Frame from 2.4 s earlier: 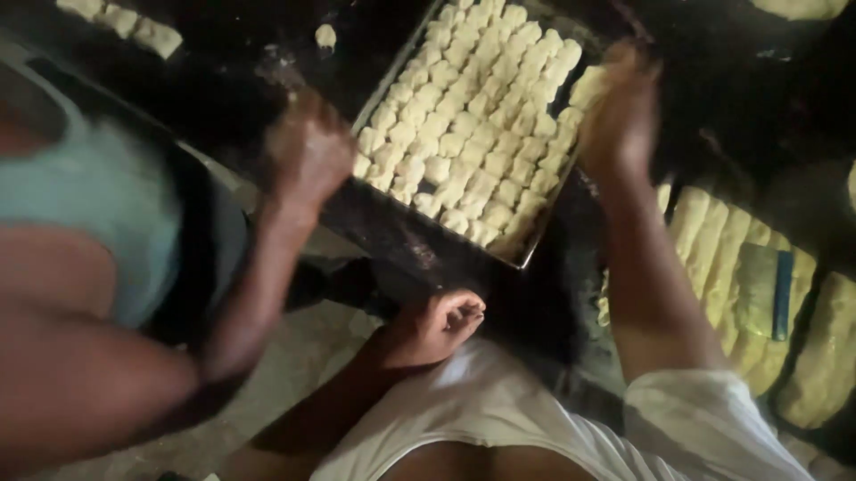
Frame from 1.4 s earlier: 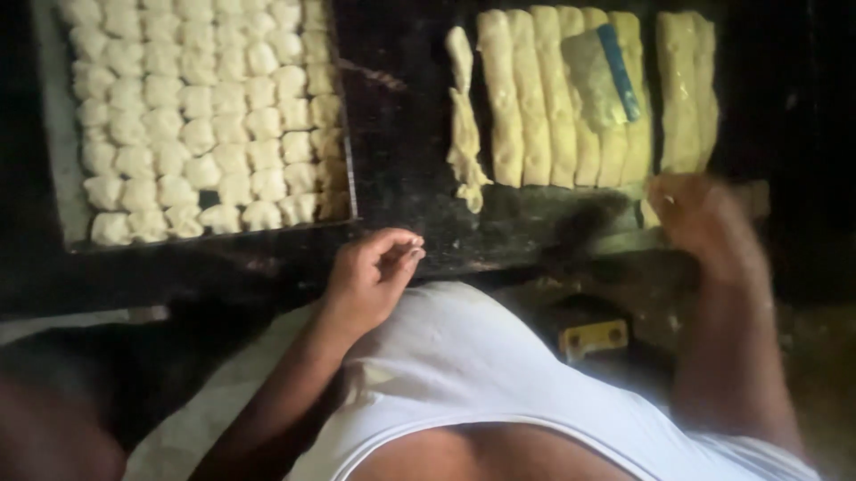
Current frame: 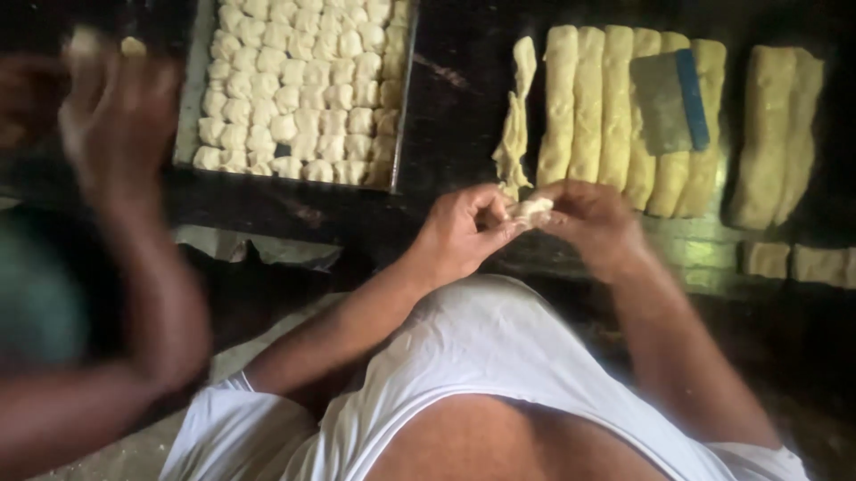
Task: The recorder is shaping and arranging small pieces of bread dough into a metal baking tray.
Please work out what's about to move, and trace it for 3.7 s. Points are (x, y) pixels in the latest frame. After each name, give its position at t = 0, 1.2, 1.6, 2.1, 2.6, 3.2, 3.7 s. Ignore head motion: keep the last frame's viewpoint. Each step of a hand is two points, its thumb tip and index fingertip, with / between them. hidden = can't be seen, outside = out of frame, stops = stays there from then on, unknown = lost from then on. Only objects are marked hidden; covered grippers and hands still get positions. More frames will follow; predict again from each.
small dough piece: (531, 211) (514, 156) (515, 166) (511, 181) hidden hidden hidden
small dough ball: hidden hidden hidden hidden (521, 173) (513, 126) outside
left hand: (522, 227)/(502, 220) (522, 165)/(519, 147) (519, 181)/(529, 163) (514, 194)/(505, 167) outside outside outside
right hand: (538, 211)/(536, 192) (529, 226)/(527, 220) (536, 205)/(538, 181) (527, 186)/(520, 159) (540, 171)/(537, 157) (533, 125)/(527, 118) outside

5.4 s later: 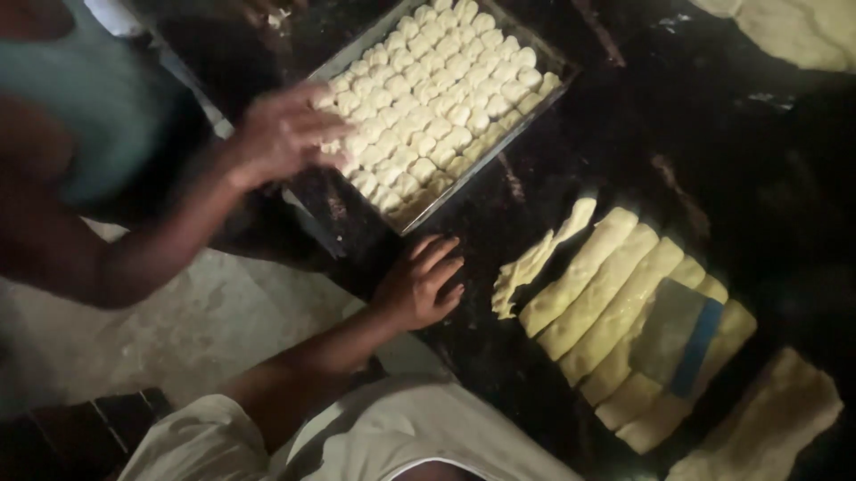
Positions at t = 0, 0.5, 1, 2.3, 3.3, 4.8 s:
left hand: (458, 288)/(458, 259) (476, 264)/(476, 234) (498, 282)/(506, 258) (375, 168)/(365, 118) (388, 168)/(375, 113) (340, 189)/(346, 165)

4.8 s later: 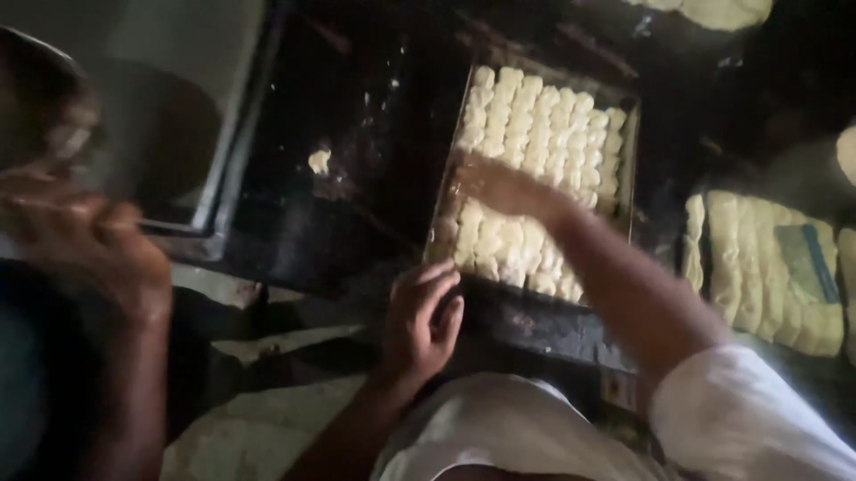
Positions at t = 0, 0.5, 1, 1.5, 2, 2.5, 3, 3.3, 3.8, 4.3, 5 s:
metal baking tray filled with dough balls: (538, 184) (538, 184) (531, 168) (756, 328) (669, 424) (614, 397) (610, 370) (611, 365) (623, 357) (625, 408) hidden
left hand: (459, 297)/(453, 273) (453, 313)/(455, 293) (493, 327)/(504, 312) (506, 303)/(512, 297) (628, 328)/(645, 320) (654, 341)/(666, 333) (676, 354)/(685, 343) (658, 345)/(661, 332) (650, 341)/(653, 324) (630, 342)/(630, 322) (583, 325)/(588, 311)
right hand: (461, 180)/(463, 150) (615, 164)/(642, 136) (583, 210)/(600, 181) (761, 433)/(811, 409) (649, 463)/(678, 455) (608, 450)/(627, 456) (581, 417)/(572, 416) (545, 384)/(533, 374) (572, 378)/(565, 370) (594, 352)/(588, 354) (755, 350)/(757, 337)

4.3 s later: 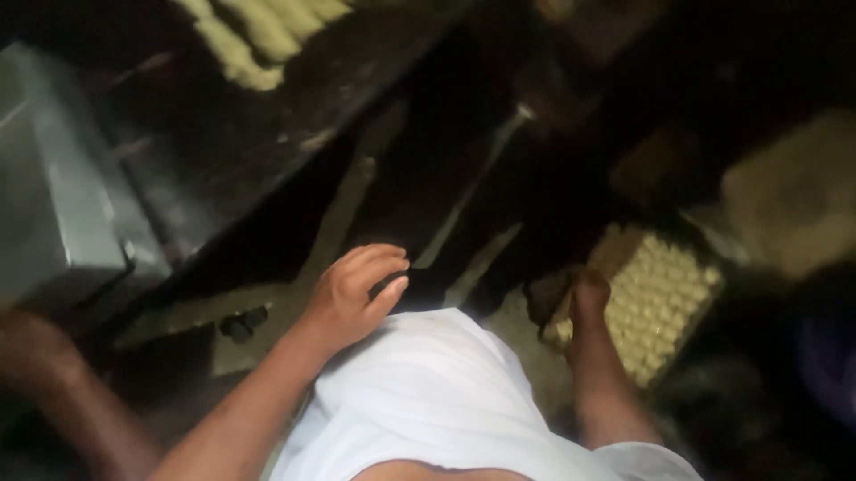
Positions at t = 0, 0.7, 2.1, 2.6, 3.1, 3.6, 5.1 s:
small dough piece: (636, 120) (636, 120) (389, 266) (342, 269) (345, 269) (308, 264) (278, 291)
small dough piece: (548, 235) (548, 235) (548, 235) (548, 235) (548, 235) (548, 235) (632, 215)
left hand: (399, 281)/(400, 263) (369, 287)/(370, 274) (419, 275)/(423, 257) (377, 261)/(392, 261) (377, 277)/(371, 275) (379, 261)/(394, 246) (405, 287)/(404, 256)
right hand: (577, 269)/(577, 273) (610, 199)/(624, 180) (448, 256)/(440, 241) (409, 279)/(386, 268) (425, 249)/(421, 236) (394, 281)/(380, 265) (687, 207)/(697, 193)

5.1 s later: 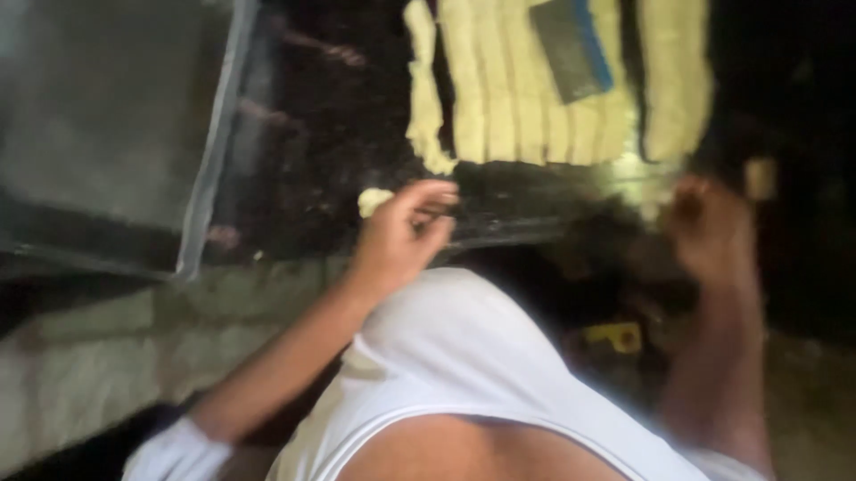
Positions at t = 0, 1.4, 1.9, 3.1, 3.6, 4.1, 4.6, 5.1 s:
small dough piece: (658, 207) (488, 265) (440, 200) (439, 220) (415, 193) stops
small dough piece: (760, 178) (760, 178) (760, 178) (760, 178) (760, 178) (760, 178) (800, 197) (555, 198)
left hand: (452, 223)/(457, 188) (464, 223)/(445, 232) (438, 200)/(423, 203) (431, 214)/(414, 165) (355, 189)/(354, 176) (368, 181)/(372, 173) (390, 176)/(388, 153) (512, 219)/(510, 195)
right hand: (669, 207)/(682, 199) (554, 262)/(550, 252) (515, 147)/(517, 106) (465, 213)/(447, 196) (452, 163)/(436, 155) (550, 193)/(542, 180) (810, 204)/(808, 192) (562, 204)/(558, 189)

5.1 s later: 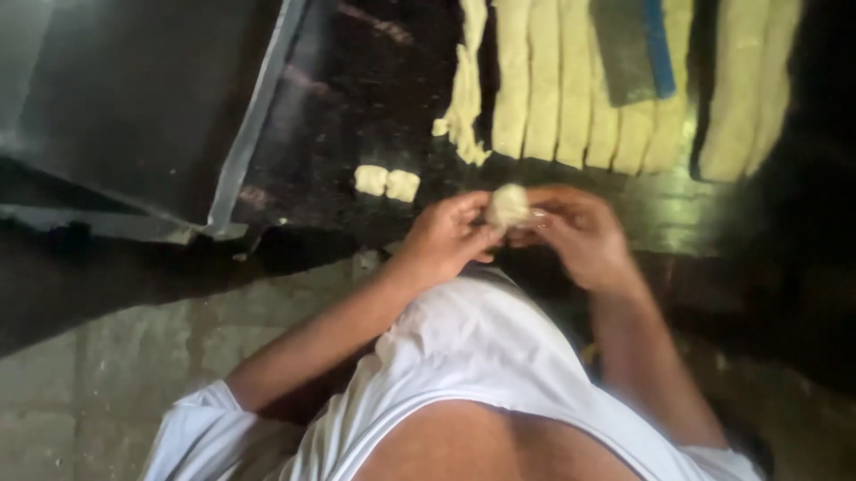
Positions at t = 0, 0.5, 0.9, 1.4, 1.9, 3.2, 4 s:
small dough piece: (508, 206) (359, 190) (382, 189) (414, 183) (396, 185) (418, 195) hidden
left hand: (493, 228)/(493, 204) (391, 196)/(382, 185) (410, 186)/(412, 164) (436, 190)/(429, 146) (410, 177)/(419, 155) (433, 196)/(437, 191) (450, 208)/(445, 202)
right hand: (549, 215)/(546, 199) (475, 161)/(478, 161) (479, 210)/(467, 197) (455, 171)/(459, 157) (446, 198)/(449, 188) (450, 185)/(442, 169) (543, 132)/(540, 123)

